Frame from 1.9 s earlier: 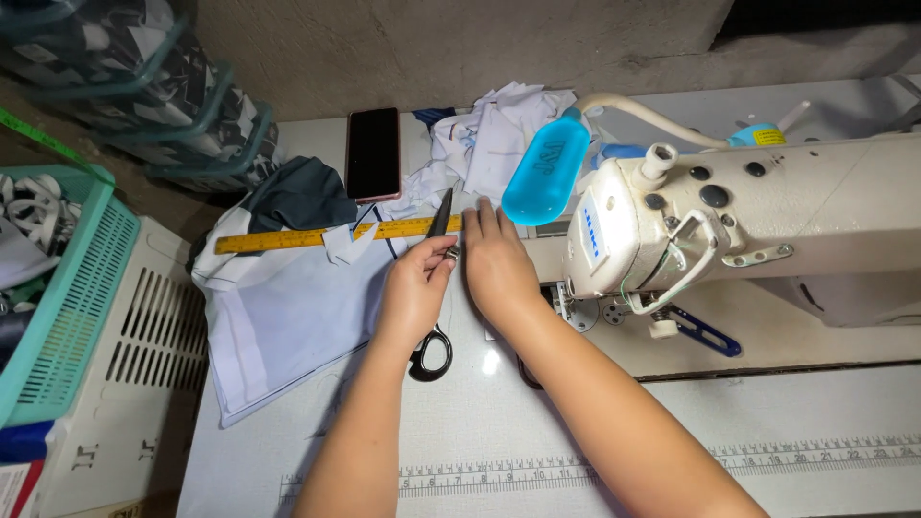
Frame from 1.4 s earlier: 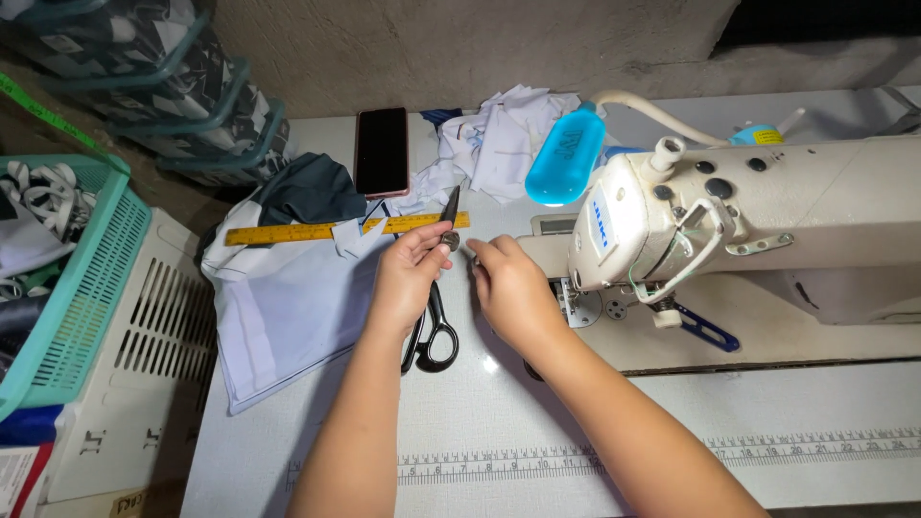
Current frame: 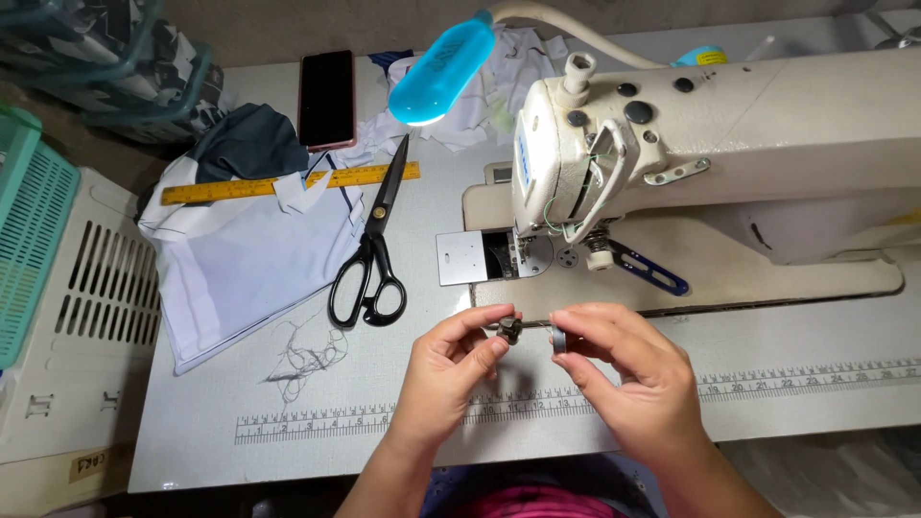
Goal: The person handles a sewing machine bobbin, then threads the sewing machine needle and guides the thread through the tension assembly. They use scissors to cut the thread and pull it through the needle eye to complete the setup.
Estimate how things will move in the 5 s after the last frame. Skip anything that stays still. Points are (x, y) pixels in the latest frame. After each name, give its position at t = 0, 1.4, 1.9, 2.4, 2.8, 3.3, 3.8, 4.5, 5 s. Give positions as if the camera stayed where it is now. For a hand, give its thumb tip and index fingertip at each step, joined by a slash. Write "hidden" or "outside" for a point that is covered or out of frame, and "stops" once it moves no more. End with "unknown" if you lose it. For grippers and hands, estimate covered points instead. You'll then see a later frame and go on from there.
metal bobbin case: (508, 329) (515, 361) (535, 405) (523, 379) (524, 360) (533, 368) (540, 383) (547, 388) (538, 379)
metal bobbin: (558, 338) (549, 348) (563, 347) (568, 364) (572, 379) (553, 376) (555, 361) (562, 367) (569, 369)
left hand: (505, 343)/(510, 309) (509, 373)/(521, 344) (530, 414)/(544, 390) (519, 390)/(527, 365) (518, 371)/(525, 348) (532, 381)/(534, 353) (544, 401)/(543, 369) (552, 403)/(548, 375) (536, 393)/(538, 363)
right hand: (560, 358)/(556, 323) (550, 366)/(552, 324) (566, 359)/(562, 329) (578, 375)/(571, 344) (577, 397)/(575, 366) (554, 389)/(553, 367) (554, 375)/(567, 344) (561, 376)/(568, 356) (565, 379)/(577, 359)

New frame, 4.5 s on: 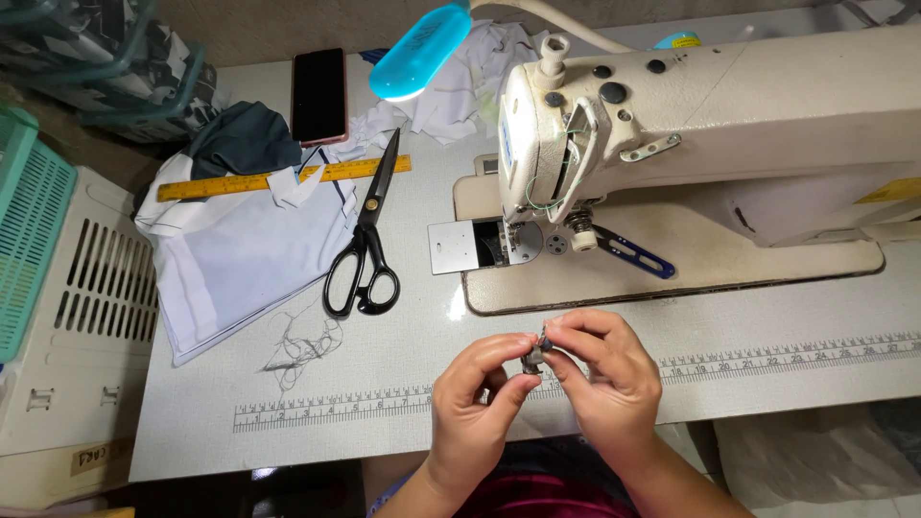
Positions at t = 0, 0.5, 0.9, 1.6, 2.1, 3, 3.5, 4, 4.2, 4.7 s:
metal bobbin case: (531, 361) (524, 355) (527, 361) (523, 360) (517, 346) (521, 343) (527, 357) (520, 347) (523, 347) (530, 351)
left hand: (536, 375)/(532, 348) (523, 368)/(524, 340) (521, 372)/(533, 345) (517, 373)/(527, 348) (514, 359)/(520, 331) (516, 355)/(522, 326) (528, 371)/(530, 344) (517, 362)/(523, 332) (521, 362)/(523, 334) (528, 367)/(522, 340)
right hand: (546, 352)/(551, 331) (550, 354)/(560, 333) (554, 350)/(562, 327) (567, 347)/(556, 317) (580, 349)/(562, 318) (539, 362)/(544, 322) (546, 350)/(548, 328) (542, 363)/(545, 337) stops

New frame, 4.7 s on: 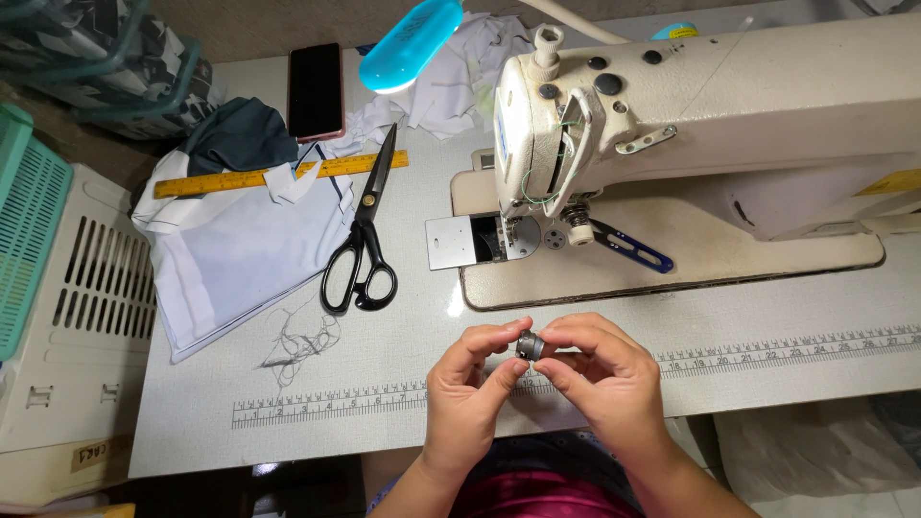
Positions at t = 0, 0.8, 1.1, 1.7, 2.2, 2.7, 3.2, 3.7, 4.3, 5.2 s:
metal bobbin case: (527, 345) (542, 353) (540, 353) (541, 353) (537, 359) (541, 359) (551, 346) (526, 376) (505, 351) (475, 340)
left hand: (524, 362)/(519, 335) (530, 365)/(531, 344) (518, 353)/(523, 355) (521, 366)/(517, 333) (513, 360)/(514, 372) (512, 360)/(514, 371) (383, 351)/(363, 309) (522, 395)/(532, 352) (505, 370)/(505, 338) (480, 356)/(481, 317)
right hand: (541, 365)/(544, 343) (540, 369)/(542, 331) (537, 369)/(539, 342) (541, 366)/(538, 339) (537, 373)/(534, 345) (540, 373)/(540, 344) (549, 362)/(549, 326) (535, 384)/(535, 330) (511, 391)/(513, 328) (515, 388)/(512, 351)

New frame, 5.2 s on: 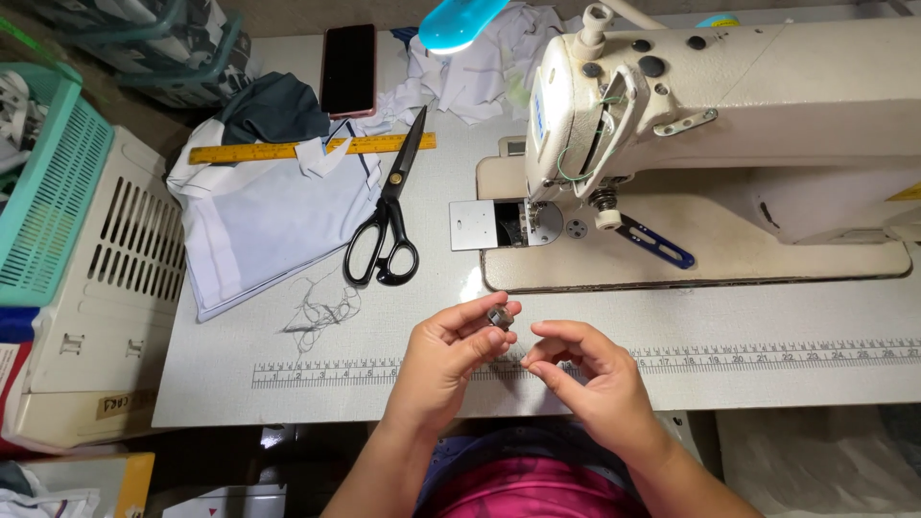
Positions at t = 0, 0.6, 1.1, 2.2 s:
metal bobbin case: (498, 318) (500, 325) (513, 332) (492, 444)
left hand: (502, 334)/(504, 297) (495, 329)/(501, 309) (511, 346)/(513, 315) (485, 463)/(495, 432)
right hand: (535, 367)/(534, 331) (537, 366)/(538, 332) (533, 359)/(530, 328) (563, 347)/(556, 324)

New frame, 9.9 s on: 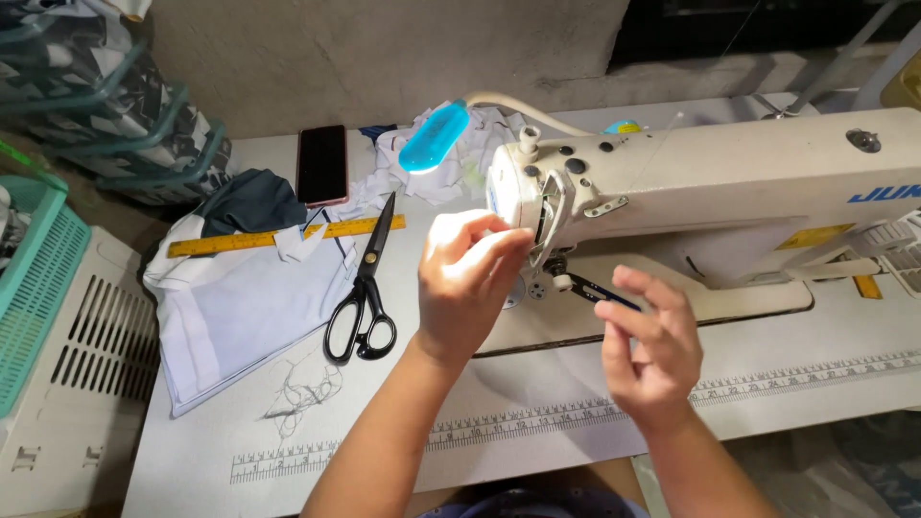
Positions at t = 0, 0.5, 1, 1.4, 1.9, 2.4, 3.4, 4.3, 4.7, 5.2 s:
green sewing thread: (535, 239) (514, 293) (510, 338) (510, 283) (477, 277) (461, 274) (443, 263) (460, 256) (442, 254) (482, 265)
left hand: (523, 244)/(525, 234) (506, 330)/(505, 331) (502, 381)/(503, 380) (462, 406)/(478, 406) (398, 399)/(401, 405) (379, 351)/(379, 357) (371, 331)/(380, 326) (399, 306)/(414, 297) (388, 307)/(402, 298) (458, 324)/(471, 313)
right hand: (617, 317)/(603, 310) (579, 363)/(565, 354) (568, 351)/(554, 349) (688, 181)/(667, 182) (556, 238)/(555, 249) (568, 252)/(570, 247) (562, 249)/(567, 243) (569, 257)/(576, 256) (551, 290)/(557, 283) (573, 306)/(574, 304)

